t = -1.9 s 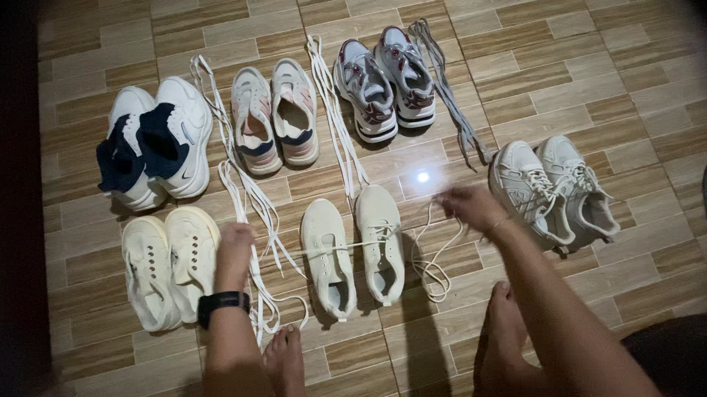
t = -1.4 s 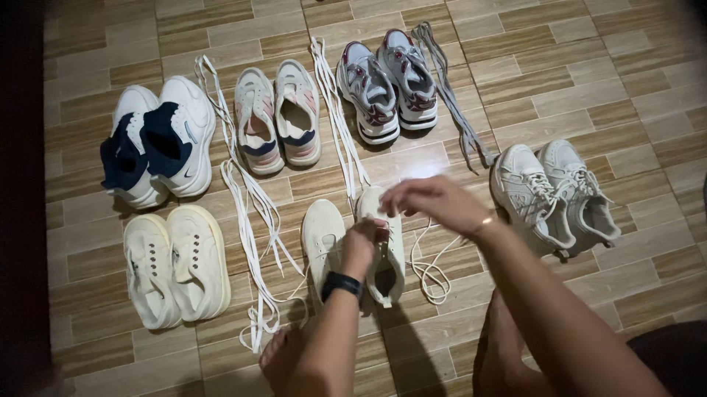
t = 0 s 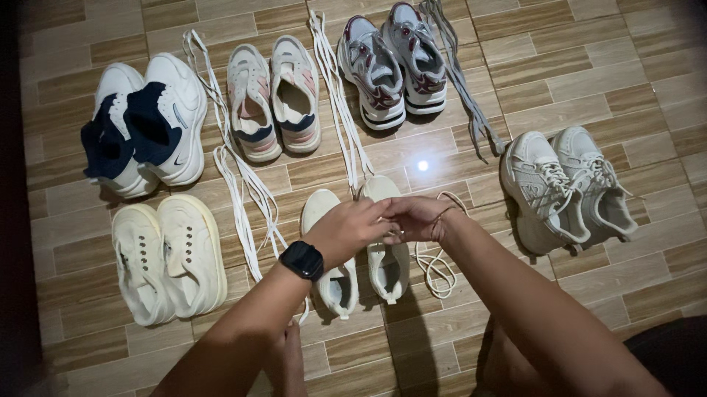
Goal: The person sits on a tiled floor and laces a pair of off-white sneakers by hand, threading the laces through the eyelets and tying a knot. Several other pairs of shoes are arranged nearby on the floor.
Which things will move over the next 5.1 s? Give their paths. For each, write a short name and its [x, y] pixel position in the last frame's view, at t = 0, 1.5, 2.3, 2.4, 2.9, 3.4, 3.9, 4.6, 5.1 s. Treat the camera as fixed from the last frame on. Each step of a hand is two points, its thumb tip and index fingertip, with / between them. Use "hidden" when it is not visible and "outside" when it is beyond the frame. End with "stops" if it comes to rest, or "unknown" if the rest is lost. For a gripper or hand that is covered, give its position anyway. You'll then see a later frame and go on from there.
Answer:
off-white shoelace: [387, 228] [381, 226] [404, 231] [397, 239] [387, 237] [392, 236] [387, 234] [380, 234] [372, 238]
left hand: [376, 230]/[389, 222] [370, 232]/[369, 233] [388, 250]/[371, 245] [376, 245]/[370, 247] [356, 242]/[354, 235] [382, 270]/[385, 257] [382, 251]/[374, 231] [392, 268]/[372, 234] [375, 257]/[361, 233]
right hand: [384, 209]/[374, 209] [380, 240]/[384, 235] [480, 172]/[481, 169] [460, 220]/[466, 209] [475, 198]/[461, 193] [406, 252]/[409, 249] [393, 243]/[399, 239] [390, 241]/[390, 230] [392, 242]/[382, 225]

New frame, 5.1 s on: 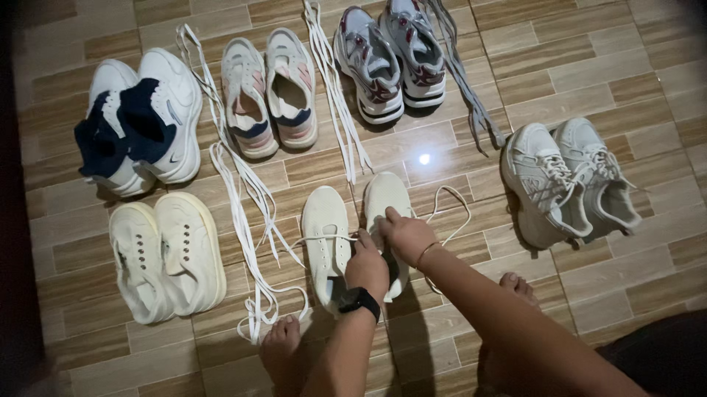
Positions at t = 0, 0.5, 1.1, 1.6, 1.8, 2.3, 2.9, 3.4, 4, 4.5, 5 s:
left hand: [374, 253]/[360, 229] [374, 249]/[363, 240] [313, 238]/[309, 252] [297, 246]/[297, 255] [292, 230]/[294, 223] [253, 186]/[246, 176] [368, 249]/[372, 244] [379, 246]/[379, 237] [267, 217]/[267, 221] [332, 227]/[333, 221] [370, 242]/[367, 243]
right hand: [391, 238]/[381, 221] [393, 243]/[392, 208] [396, 238]/[404, 241] [454, 217]/[460, 217] [448, 210]/[447, 203] [400, 232]/[399, 233] [391, 235]/[389, 230] [389, 251]/[386, 225] [397, 251]/[403, 228] [386, 261]/[384, 261] [378, 248]/[381, 243]

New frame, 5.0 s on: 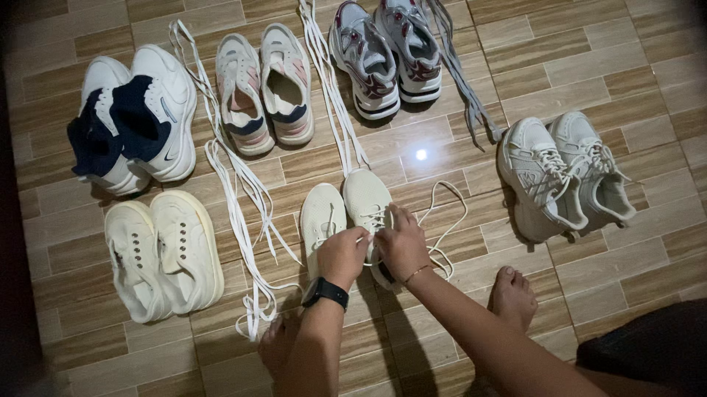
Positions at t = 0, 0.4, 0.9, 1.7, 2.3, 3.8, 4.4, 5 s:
off-white shoelace: [372, 224] [373, 225] [373, 224] [377, 226] [380, 232] [378, 239] [376, 234] [377, 233]
left hand: [369, 238]/[365, 239] [366, 239]/[362, 238] [365, 235]/[361, 234] [378, 252]/[365, 230] [385, 266]/[365, 256] [263, 228]/[276, 233] [364, 250]/[360, 247] [361, 250]/[365, 247]
right hand: [376, 244]/[380, 239] [382, 240]/[383, 235] [379, 243]/[383, 222] [382, 240]/[386, 235] [500, 166]/[498, 178] [506, 191]/[506, 195] [396, 245]/[397, 241] [385, 257]/[381, 245]

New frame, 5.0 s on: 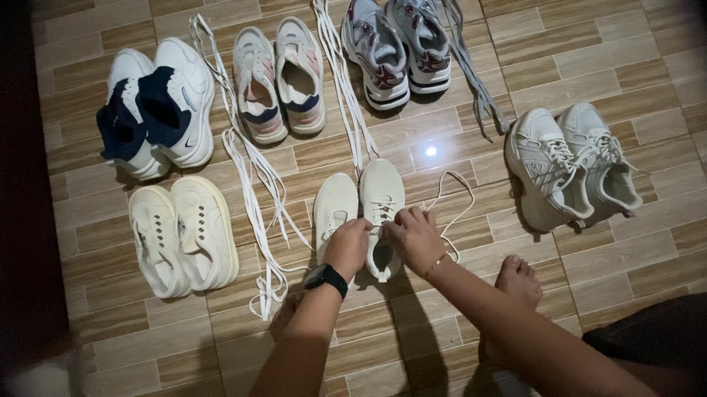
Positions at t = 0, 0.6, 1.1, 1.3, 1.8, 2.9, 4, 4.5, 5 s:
off-white shoelace: [382, 215] [384, 211] [382, 209] [384, 215] [381, 215] [381, 217] [384, 236] [372, 243] [392, 225]
left hand: [366, 231]/[369, 228] [369, 233]/[376, 224] [378, 228]/[386, 221] [374, 223]/[376, 216] [370, 229]/[372, 223] [377, 245]/[378, 238] [313, 208]/[316, 212] [350, 224]/[347, 223] [385, 246]/[390, 237]
right hand: [389, 238]/[386, 226] [385, 253]/[384, 247] [384, 242]/[390, 223] [382, 242]/[385, 235] [379, 238]/[383, 234] [392, 243]/[398, 227] [394, 243]/[408, 227] [376, 256]/[384, 232] [397, 221]/[399, 225]

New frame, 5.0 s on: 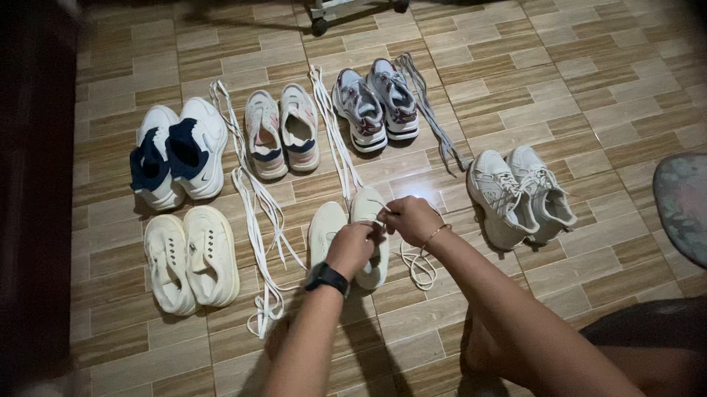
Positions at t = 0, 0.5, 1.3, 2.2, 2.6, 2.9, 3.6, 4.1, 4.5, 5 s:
off-white shoelace: [378, 221] [375, 223] [378, 226] [369, 225] [368, 223] [367, 224] [370, 220] [371, 235] stops
left hand: [373, 238]/[376, 232] [368, 218]/[371, 221] [376, 228]/[378, 224] [365, 224]/[367, 218] [361, 220]/[361, 215] [366, 217]/[364, 216] [344, 213]/[344, 211] [319, 229]/[318, 223] [358, 239]/[356, 238] [349, 245]/[347, 248]
right hand: [382, 216]/[383, 221] [393, 215]/[386, 214] [381, 217]/[374, 227] [373, 226]/[369, 227] [377, 216]/[368, 216] [372, 220]/[367, 217] [407, 200]/[399, 198] [423, 228]/[418, 220] [388, 238]/[387, 234] [394, 237]/[396, 235]

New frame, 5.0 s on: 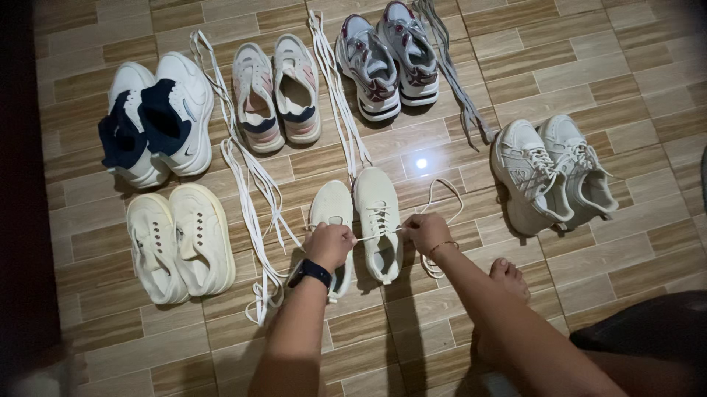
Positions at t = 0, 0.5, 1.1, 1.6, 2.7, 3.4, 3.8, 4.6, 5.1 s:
left hand: [354, 239]/[351, 242] [367, 210]/[374, 214] [376, 214]/[381, 213] [373, 223]/[372, 218] [383, 229]/[385, 230] [378, 230]/[387, 221] [378, 232]/[382, 223] [382, 234]/[377, 231] [371, 235]/[366, 225]
right hand: [403, 230]/[405, 227] [398, 207]/[392, 212] [393, 226]/[394, 220] [396, 232]/[396, 237] [385, 229]/[386, 222] [390, 223]/[382, 229] [390, 227]/[387, 232] [391, 229]/[390, 236] [404, 224]/[398, 231]

